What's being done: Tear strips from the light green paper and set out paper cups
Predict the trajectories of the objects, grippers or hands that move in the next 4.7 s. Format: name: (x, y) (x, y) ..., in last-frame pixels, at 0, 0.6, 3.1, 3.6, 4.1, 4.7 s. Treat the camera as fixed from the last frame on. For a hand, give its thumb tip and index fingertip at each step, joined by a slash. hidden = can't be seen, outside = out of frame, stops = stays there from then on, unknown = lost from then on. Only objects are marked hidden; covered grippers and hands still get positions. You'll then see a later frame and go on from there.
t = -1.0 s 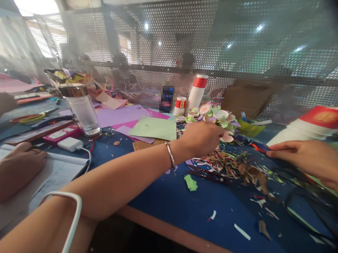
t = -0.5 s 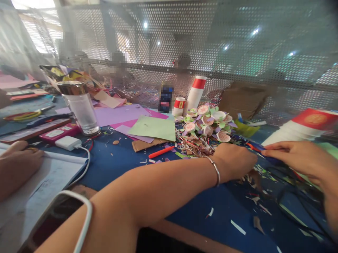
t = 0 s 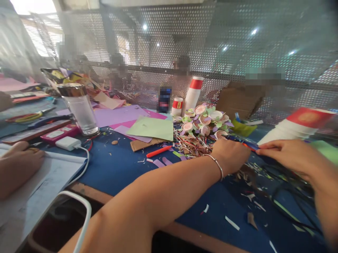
light green paper sheet: (153, 128) (153, 128) hidden (218, 122) (217, 135) (207, 128)
blue glue gun with orange trigger: (257, 148) (250, 153) hidden hidden hidden hidden
left hand: (241, 156)/(242, 159) (185, 112)/(193, 101) unknown
right hand: (256, 151)/(259, 150) (250, 156)/(253, 156) unknown

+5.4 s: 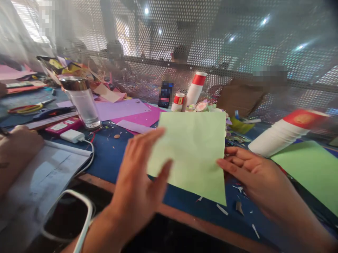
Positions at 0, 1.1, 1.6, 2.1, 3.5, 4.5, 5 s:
light green paper sheet: (191, 153) (195, 183) (190, 174) (189, 172) stops
left hand: (168, 159)/(167, 132) (164, 198)/(186, 209) (166, 201)/(177, 197) (166, 187)/(171, 192) (163, 180)/(150, 186) (152, 180)/(172, 186) (160, 185)/(182, 191)

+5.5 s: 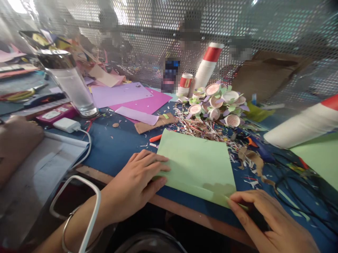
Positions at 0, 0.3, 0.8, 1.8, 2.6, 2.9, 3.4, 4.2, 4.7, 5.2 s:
left hand: (164, 176)/(170, 174) (165, 171)/(159, 176) (162, 168)/(153, 175) (160, 169)/(151, 176) (154, 170)/(166, 177) (159, 175)/(166, 181) (159, 168)/(168, 168) (158, 166)/(157, 174) (157, 165)/(155, 173) (160, 165)/(156, 171)
right hand: (233, 204)/(233, 201) (232, 200)/(233, 198) (230, 194)/(229, 195) (226, 191)/(227, 193) (227, 194)/(227, 191) (232, 194)/(229, 192) (230, 194)/(229, 192) (229, 191)/(228, 191) (227, 193)/(228, 191) (229, 191)/(230, 194)

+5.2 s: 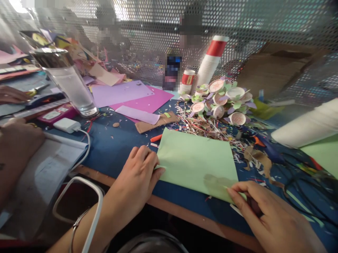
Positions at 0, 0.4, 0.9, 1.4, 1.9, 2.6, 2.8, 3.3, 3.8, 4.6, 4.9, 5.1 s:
left hand: (161, 166)/(157, 172) (158, 167)/(162, 161) (156, 167)/(164, 173) (160, 166)/(162, 167) (161, 166)/(161, 166) (160, 167)/(158, 172) (161, 167)/(157, 172) (158, 167)/(157, 166) (158, 166)/(155, 167) (170, 190)/(185, 180) (178, 194)/(189, 180) (176, 195)/(189, 179)
right hand: (234, 195)/(236, 197) (233, 193)/(234, 195) (234, 193)/(234, 196) (236, 192)/(234, 197) (234, 193)/(234, 195) (234, 190)/(234, 192) (235, 190)/(234, 192) (232, 190)/(232, 192) (232, 191)/(232, 191) (232, 194)/(229, 186) (231, 196)/(227, 185) (236, 198)/(225, 187)

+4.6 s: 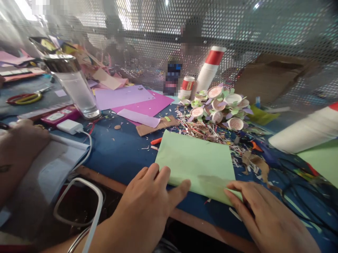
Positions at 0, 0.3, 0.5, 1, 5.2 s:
light green paper sheet: (196, 165) (196, 165) (196, 165) (195, 164) (198, 136)
left hand: (170, 192)/(185, 183) (177, 197)/(189, 183) (176, 198)/(188, 182) (172, 196)/(188, 183) (165, 146)/(171, 129)
right hand: (230, 198)/(228, 190) (230, 199)/(226, 189) (235, 202)/(224, 191) (213, 213)/(197, 194) unknown

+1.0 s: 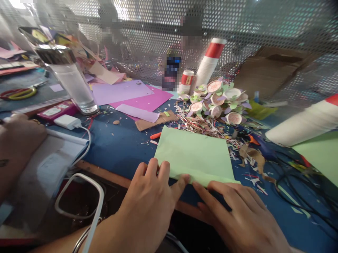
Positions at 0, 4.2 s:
light green paper sheet: (194, 157) (197, 128)
left hand: (172, 188)/(187, 175) (165, 139)/(171, 122)

